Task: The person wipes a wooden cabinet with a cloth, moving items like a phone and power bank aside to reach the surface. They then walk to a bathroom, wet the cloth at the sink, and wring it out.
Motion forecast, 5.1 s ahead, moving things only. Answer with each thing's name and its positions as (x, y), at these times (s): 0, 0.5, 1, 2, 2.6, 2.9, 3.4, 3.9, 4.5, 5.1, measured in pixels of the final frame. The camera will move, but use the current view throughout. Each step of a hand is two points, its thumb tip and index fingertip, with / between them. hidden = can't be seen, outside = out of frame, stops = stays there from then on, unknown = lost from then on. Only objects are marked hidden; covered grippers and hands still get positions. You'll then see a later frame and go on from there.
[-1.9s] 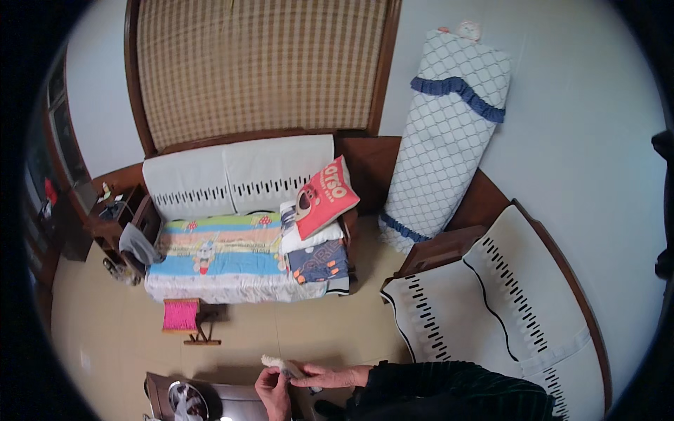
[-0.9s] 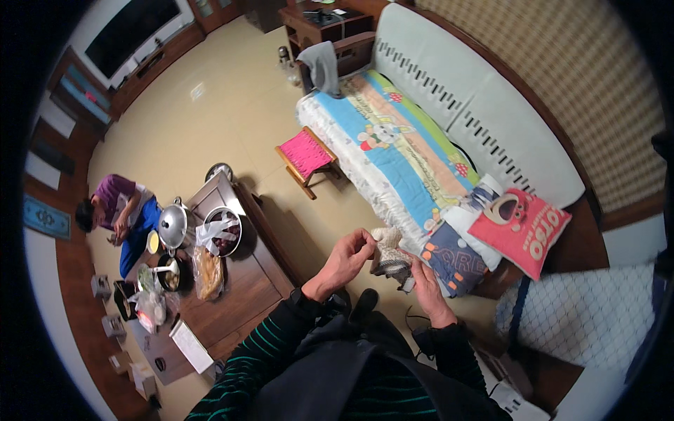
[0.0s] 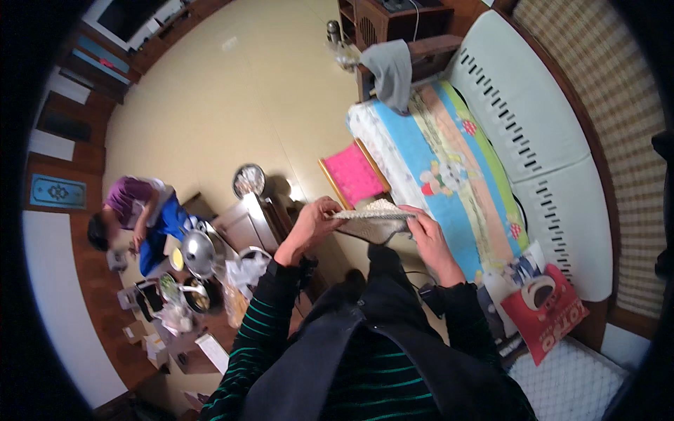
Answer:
beige cleaning cloth with gray trim: (374, 221) (362, 116) (292, 91) (275, 18) (312, 0) outside outside outside stops
left hand: (342, 217)/(341, 213) (320, 86)/(328, 92) (268, 87)/(273, 94) (260, 17)/(256, 22) outside outside outside outside outside outside
right hand: (412, 220)/(403, 214) (422, 108)/(399, 112) (316, 97)/(321, 98) (290, 14)/(293, 19) outside/(316, 1) outside outside outside stops

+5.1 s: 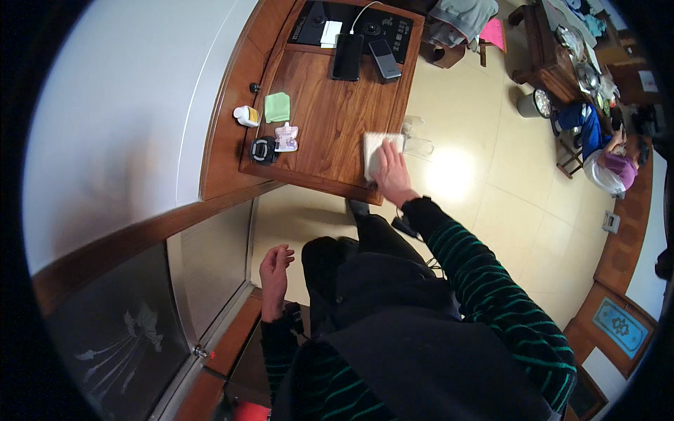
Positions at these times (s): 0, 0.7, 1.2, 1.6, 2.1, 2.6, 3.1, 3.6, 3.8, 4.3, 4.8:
beige cleaning cloth with gray trim: (379, 154) (362, 167) (322, 103) (302, 67) (291, 71) (330, 119) (310, 87) (291, 100) (286, 94) (271, 117) (313, 95)
small green cloth: (277, 107) (277, 107) (277, 107) (277, 107) (277, 107) (282, 110) (283, 125) (222, 156) (225, 153) (235, 162) (247, 173)
white bottle with yellow label: (246, 116) (246, 116) (246, 116) (246, 116) (246, 116) (246, 116) (246, 116) (249, 113) (254, 121) (243, 126) (258, 107)
left hand: (281, 249)/(288, 247) (258, 197)/(263, 200) (267, 198)/(268, 197) (274, 209)/(276, 209) (274, 167)/(273, 164) (290, 122)/(281, 119) (281, 128)/(270, 130) (250, 125)/(242, 115) (248, 124)/(245, 120) (240, 133)/(232, 126) (247, 112)/(246, 103)
right hand: (375, 174)/(382, 147) (355, 192)/(361, 163) (327, 124)/(319, 104) (301, 86)/(297, 65) (300, 91)/(282, 77) (338, 142)/(324, 122) (307, 104)/(302, 87) (295, 118)/(279, 104) (291, 111)/(275, 97) (278, 132)/(258, 131) (321, 112)/(307, 99)

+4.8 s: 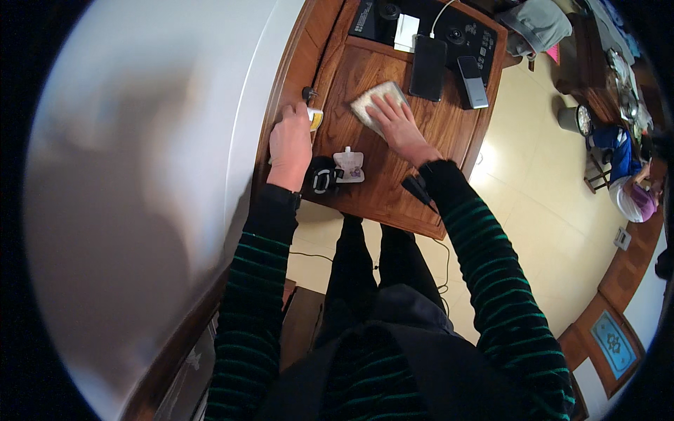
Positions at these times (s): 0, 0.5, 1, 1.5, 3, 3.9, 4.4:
beige cleaning cloth with gray trim: (378, 105) (406, 164) (378, 193) (330, 159) (399, 155) (442, 176) (462, 137)
small green cloth: (305, 209) (324, 226) (320, 210) (303, 254) (332, 229) (343, 170) (364, 163)
small black object with silver ring: (321, 177) (321, 177) (320, 177) (299, 217) (308, 180) stops
small pink-white spout pouch: (349, 166) (349, 166) (349, 166) (324, 132) (318, 136) stops
left hand: (300, 125)/(298, 113) (329, 194)/(316, 194) (314, 183)/(306, 192) (296, 228)/(291, 238) (327, 213)/(328, 204) (373, 178)/(368, 157) (473, 123)/(441, 87)
right hand: (386, 127)/(370, 109) (404, 188)/(397, 165) (384, 218)/(369, 198) (334, 173)/(320, 157) (380, 182)/(386, 151) (428, 201)/(433, 173) (431, 151)/(452, 128)

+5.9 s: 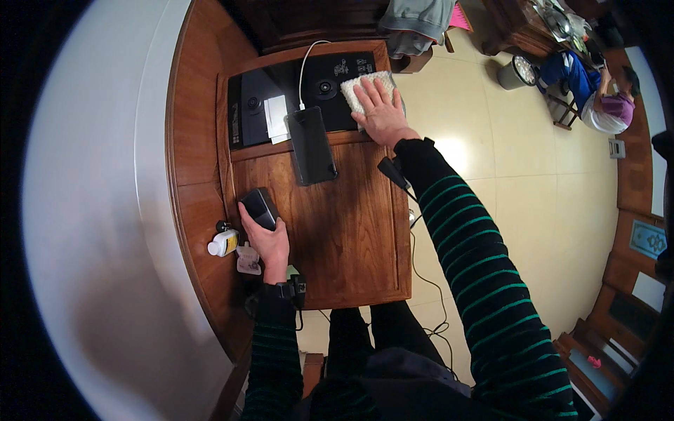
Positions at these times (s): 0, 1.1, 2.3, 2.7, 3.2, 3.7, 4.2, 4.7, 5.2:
beige cleaning cloth with gray trim: (370, 95) (381, 151) (316, 208) (309, 196) (282, 208) (235, 133) (235, 85) (239, 91) (235, 120)
left hand: (277, 219)/(238, 203) (339, 172)/(293, 152) (315, 250)/(311, 236) (315, 215)/(302, 199) (256, 212)/(251, 200) (249, 147)/(236, 135) (256, 84)/(242, 80) (252, 97)/(242, 94) (220, 119)/(217, 114)
right hand: (354, 113)/(357, 87) (369, 204)/(372, 173) (323, 246)/(308, 233) (403, 210)/(394, 202) (380, 165)/(387, 143) (382, 168)/(387, 145) (382, 172)/(388, 147) unknown

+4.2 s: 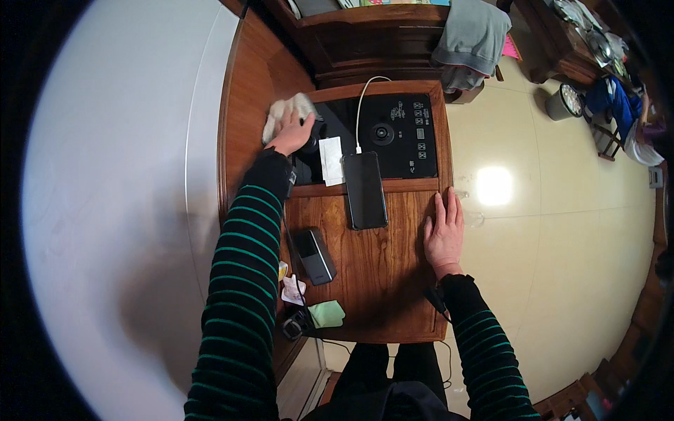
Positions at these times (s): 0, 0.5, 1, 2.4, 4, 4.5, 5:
beige cleaning cloth with gray trim: (289, 115) (292, 123) (289, 157) (430, 312) (460, 398) (422, 351) (412, 336)
left hand: (310, 117)/(295, 110) (306, 131)/(296, 125) (274, 154)/(270, 149) (390, 369)/(390, 358) (410, 300)/(405, 278) stops

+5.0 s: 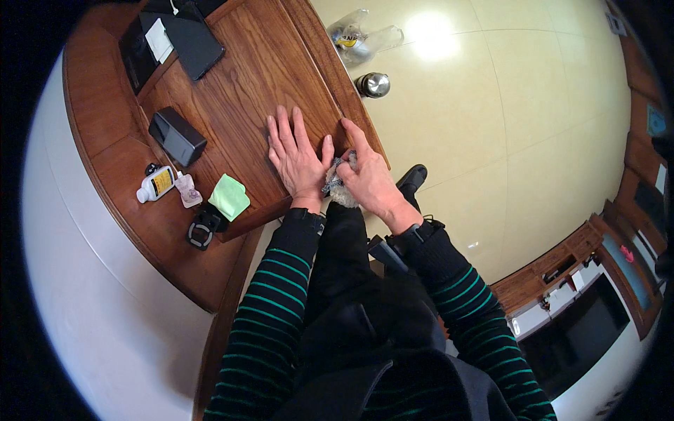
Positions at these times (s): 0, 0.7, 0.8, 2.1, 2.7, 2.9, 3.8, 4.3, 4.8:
beige cleaning cloth with gray trim: (340, 180) (340, 175) (340, 177) (348, 139) (339, 119) (343, 127) (356, 28) (332, 66) (278, 21)
left hand: (327, 135)/(295, 108) (328, 137)/(296, 110) (328, 136)/(295, 109) (326, 136)/(295, 109) (330, 138)/(297, 109) (328, 139)/(296, 109) (323, 150)/(292, 119) (324, 126)/(286, 103) (282, 37)/(274, 20)
right hand: (344, 166)/(350, 122) (345, 158)/(351, 115) (339, 157)/(349, 116) (351, 136)/(358, 129) (345, 116)/(349, 103) (349, 133)/(341, 103) (317, 39)/(293, 21) (333, 74)/(330, 44) (368, 129)/(371, 114)

